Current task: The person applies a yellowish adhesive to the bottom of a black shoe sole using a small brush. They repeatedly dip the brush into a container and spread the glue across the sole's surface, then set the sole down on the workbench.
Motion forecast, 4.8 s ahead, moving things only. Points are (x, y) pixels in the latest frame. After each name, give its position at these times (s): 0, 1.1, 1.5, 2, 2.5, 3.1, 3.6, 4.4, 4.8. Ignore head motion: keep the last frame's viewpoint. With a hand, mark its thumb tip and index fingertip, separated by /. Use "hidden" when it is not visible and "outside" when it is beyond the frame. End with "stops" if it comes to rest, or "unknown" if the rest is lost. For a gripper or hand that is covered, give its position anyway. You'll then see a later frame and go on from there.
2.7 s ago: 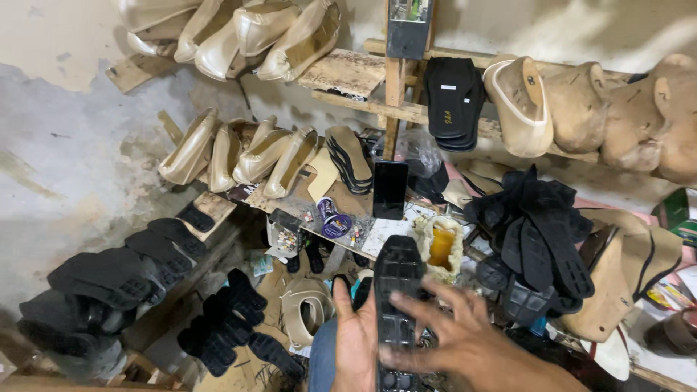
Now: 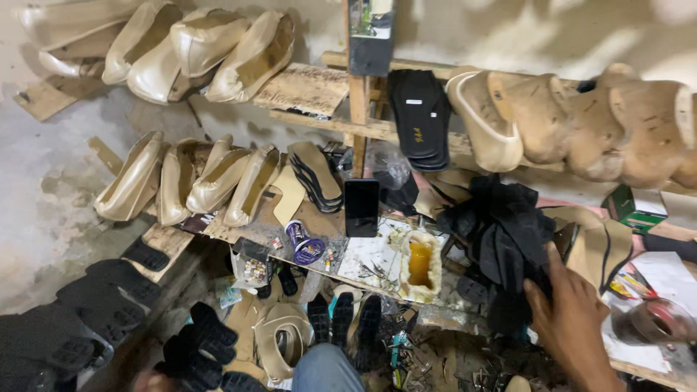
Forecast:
black rubber shoe sole: (528, 253) (436, 310) (445, 328) (471, 367) (449, 367) outside (396, 349) (337, 354) (393, 323)
left hand: (163, 358)/(165, 367) (438, 337)/(417, 290) (439, 356)/(420, 299) outside/(439, 333) outside/(414, 333) outside/(417, 342) (391, 360)/(386, 320) (339, 362)/(330, 338) (384, 331)/(383, 298)
right hand: (522, 288)/(547, 247) (493, 361)/(500, 310) (502, 389)/(506, 329) outside/(525, 365) outside outside (468, 376)/(465, 329) (424, 275)/(432, 280) (450, 340)/(425, 310)

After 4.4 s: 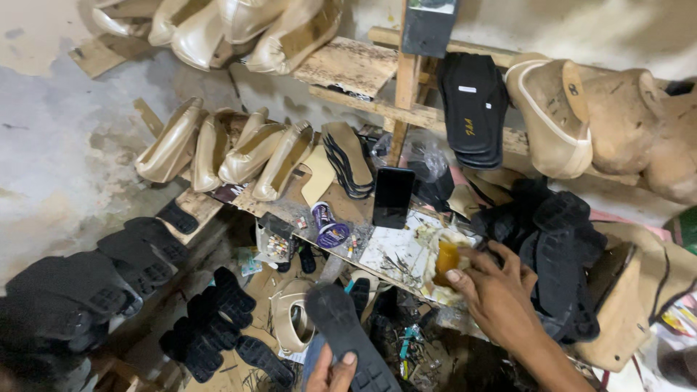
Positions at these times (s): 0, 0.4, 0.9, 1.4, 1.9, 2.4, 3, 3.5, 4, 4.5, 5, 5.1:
black rubber shoe sole: (351, 343) (416, 326) (443, 334) (450, 352) (412, 311) (400, 306) (460, 367) (434, 346) (412, 344) (436, 349) (456, 366) (455, 364)
left hand: (352, 351)/(346, 326) (405, 334)/(407, 298) (431, 337)/(437, 303) (437, 345)/(432, 306) (442, 336)/(376, 285) (441, 346)/(367, 279) (476, 369)/(446, 311) (432, 347)/(425, 314) (415, 378)/(402, 315) (434, 386)/(428, 321) outside/(444, 330) outside/(443, 328)
right hand: (453, 279)/(460, 285) (476, 354)/(451, 317) (480, 372)/(459, 358) (489, 364)/(469, 348) outside/(485, 381) (456, 391)/outside (526, 365)/(493, 351) (462, 357)/(474, 294) (449, 273)/(453, 277) (510, 342)/(484, 329) (522, 343)/(484, 321) (507, 356)/(476, 339)

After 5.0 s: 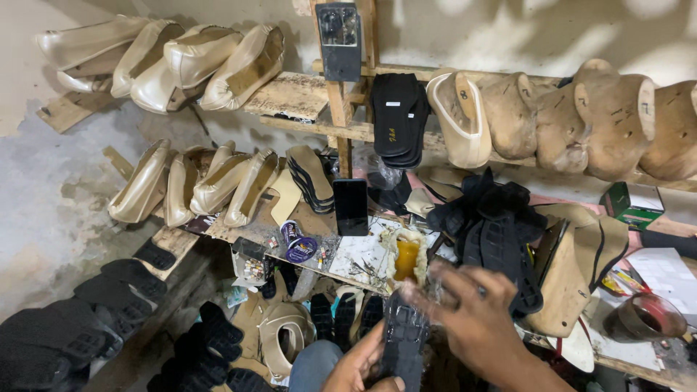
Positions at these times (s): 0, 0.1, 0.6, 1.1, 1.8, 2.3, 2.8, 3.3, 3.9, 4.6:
black rubber shoe sole: (403, 343) (400, 341) (368, 342) (354, 330) (395, 330) (393, 338) (381, 336) (366, 325) (362, 320) (334, 313)
left hand: (397, 378)/(393, 314) (394, 374)/(390, 312) (364, 349)/(360, 311) (359, 358)/(350, 311) (396, 369)/(396, 312) (399, 368)/(393, 306) (381, 355)/(369, 295) (379, 346)/(355, 287) (378, 336)/(341, 282) (360, 331)/(305, 300)
right hand: (451, 312)/(412, 295) (438, 324)/(405, 310) (435, 320)/(401, 303) (398, 261)/(405, 255) (433, 318)/(402, 300) (455, 319)/(423, 307) (451, 346)/(410, 330) (421, 346)/(402, 333) (447, 345)/(408, 333) (420, 375)/(396, 349)

